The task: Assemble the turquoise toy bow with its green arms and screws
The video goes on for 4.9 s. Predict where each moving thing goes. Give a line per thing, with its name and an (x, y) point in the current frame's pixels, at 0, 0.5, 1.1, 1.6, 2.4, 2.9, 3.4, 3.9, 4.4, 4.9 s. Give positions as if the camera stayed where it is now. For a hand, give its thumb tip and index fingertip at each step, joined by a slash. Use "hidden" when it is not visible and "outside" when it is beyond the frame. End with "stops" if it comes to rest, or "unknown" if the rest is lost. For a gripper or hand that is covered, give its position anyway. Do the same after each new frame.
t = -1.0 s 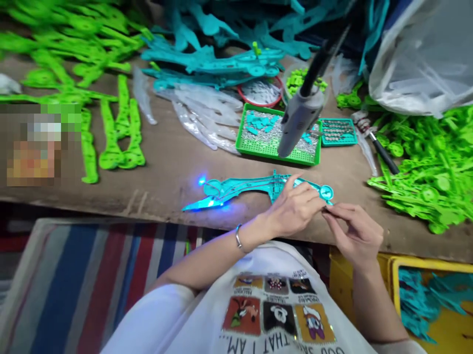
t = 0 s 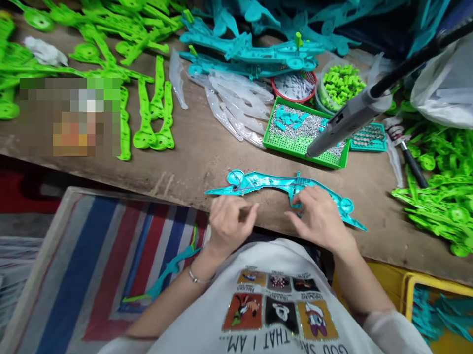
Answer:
thin red and blue LED wire: (265, 180) (247, 190) (256, 175) (247, 174) (250, 175) (251, 174) (279, 195) (286, 187) (286, 193) (287, 194)
thin red and blue LED wire: hidden hidden (365, 184) (408, 223) (392, 238) stops
left hand: (254, 207)/(249, 207) (243, 197)/(238, 195) (243, 177)/(237, 171) (237, 173)/(230, 164) (242, 176)/(235, 170) (237, 173)/(231, 165) (277, 198)/(283, 185) (283, 194)/(284, 179) (275, 204)/(276, 199) (277, 203)/(276, 199)
right hand: (289, 212)/(294, 206) (252, 189)/(253, 189) (376, 188)/(386, 192) (465, 242)/(468, 253) (413, 219)/(456, 225) (285, 192)/(286, 171) (295, 199)/(290, 171) (320, 192)/(314, 194) (320, 191)/(312, 192) (309, 187)/(306, 189)

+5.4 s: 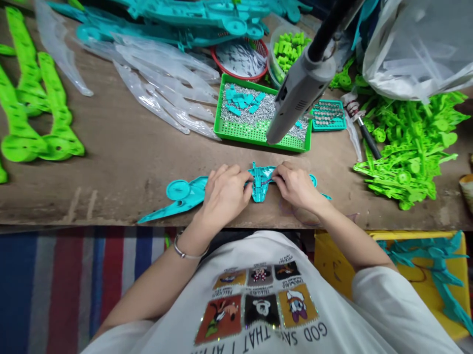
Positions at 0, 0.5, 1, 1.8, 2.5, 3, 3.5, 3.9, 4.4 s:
thin red and blue LED wire: (259, 183) (257, 186) (268, 182) (263, 185) (262, 180) (257, 181) (251, 182) (246, 185) (246, 187)
left hand: (251, 182)/(252, 181) (245, 201)/(235, 190) (258, 182)/(249, 183) (257, 187)/(253, 185) (248, 182)/(248, 183) (244, 181)/(247, 181) (235, 183)/(239, 180) (233, 185)/(237, 181) (232, 190)/(237, 187)
right hand: (276, 177)/(274, 179) (276, 177)/(273, 180) (283, 179)/(278, 180) (276, 181)/(274, 183) (280, 182)/(273, 177) (275, 187)/(267, 190) (278, 187)/(271, 180) (273, 184)/(270, 165) (271, 184)/(265, 170)

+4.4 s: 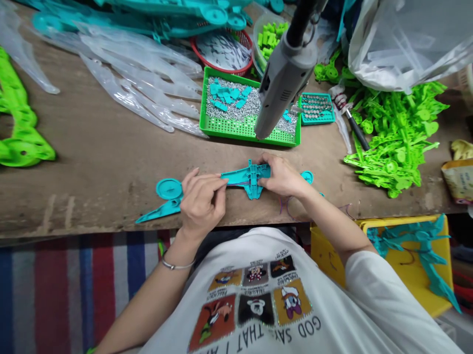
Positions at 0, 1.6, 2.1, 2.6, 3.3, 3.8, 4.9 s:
turquoise toy bow half: (251, 178) (258, 179) (258, 179) (258, 179) (282, 178) (285, 180) (286, 176)
green bow arm: outside outside outside outside outside outside (163, 205)
thin red and blue LED wire: (236, 184) (187, 180) (203, 182) (222, 183) (258, 179) (259, 177) (256, 174)
left hand: (223, 188)/(227, 184) (121, 193)/(107, 189) (130, 187)/(118, 186) (183, 184)/(178, 180) outside outside (169, 205)/(200, 193)
right hand: (263, 179)/(256, 166) (273, 200)/(275, 196) (287, 180)/(282, 183) (271, 186)/(267, 178) (252, 180)/(253, 180) (251, 180)/(251, 178) (252, 174)/(254, 176)

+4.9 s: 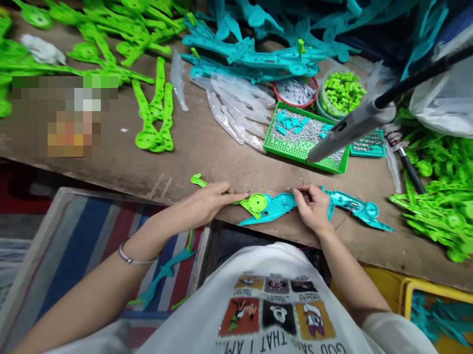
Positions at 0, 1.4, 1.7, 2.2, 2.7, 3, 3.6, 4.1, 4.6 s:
turquoise toy bow half: (330, 200) (340, 203) (340, 204) (344, 204) (333, 201) stops
green bow arm: (238, 199) (255, 187) (258, 185) (257, 178) (254, 186) (251, 185) stops
thin red and blue LED wire: (299, 191) (305, 187) (306, 187) (310, 187) (267, 178) (261, 177) (261, 178) (258, 179) (255, 184)
left hand: (227, 199)/(250, 196) (246, 187)/(272, 189) (251, 185)/(274, 184) (265, 219)/(272, 179) (260, 209)/(250, 181) (256, 197)/(255, 195) (255, 194)/(255, 192) (247, 195)/(242, 184) (249, 193)/(241, 180)
right hand: (296, 190)/(296, 192) (306, 189)/(305, 191) (306, 189)/(306, 190) (306, 190)/(306, 192) (264, 186)/(267, 189) (258, 187)/(261, 189) (255, 186)/(262, 189) (256, 188)/(262, 191) (259, 190)/(258, 191)

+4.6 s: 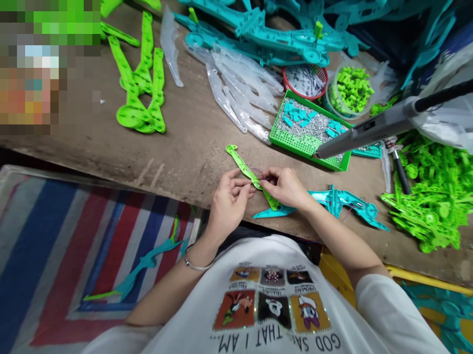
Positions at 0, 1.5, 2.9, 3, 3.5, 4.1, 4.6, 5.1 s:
thin red and blue LED wire: (257, 177) (260, 188) (257, 188) (257, 188) (261, 189) (266, 190) (269, 191) (279, 192)
left hand: (251, 186)/(242, 172) (263, 191)/(250, 182) (265, 189)/(249, 179) (265, 189)/(249, 179) (262, 189)/(249, 178) (258, 206)/(270, 193) (275, 223)/(282, 202) (279, 217)/(286, 197)
right hand: (261, 183)/(260, 184) (268, 196)/(258, 192) (281, 197)/(273, 198) (281, 197)/(273, 198) (283, 197)/(274, 196) (282, 198)/(275, 199) (284, 198)/(277, 198) (298, 196)/(292, 197)

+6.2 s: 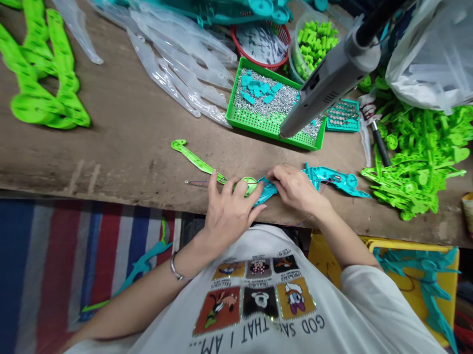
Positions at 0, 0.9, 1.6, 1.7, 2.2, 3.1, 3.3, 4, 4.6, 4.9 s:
turquoise toy bow half: (312, 177) (306, 179) (307, 178) (306, 179) (302, 177) stops
thin red and blue LED wire: (257, 180) (261, 180) (262, 180) (263, 182) (195, 183) (208, 173) (210, 172) (202, 169) stops
left hand: (261, 204)/(263, 184) (259, 206)/(264, 184) (260, 206)/(266, 185) (262, 211)/(265, 185) (242, 226)/(247, 213) (205, 196)/(217, 194) (206, 196)/(218, 192) (208, 195)/(219, 192) stops
right hand: (276, 181)/(269, 182) (291, 177)/(283, 178) (294, 180)/(287, 182) (297, 182)/(289, 182) (205, 182)/(193, 178) (198, 168)/(180, 162) (199, 166)/(179, 160) (193, 162)/(182, 161) (201, 162)/(185, 158) (200, 161)/(184, 159)

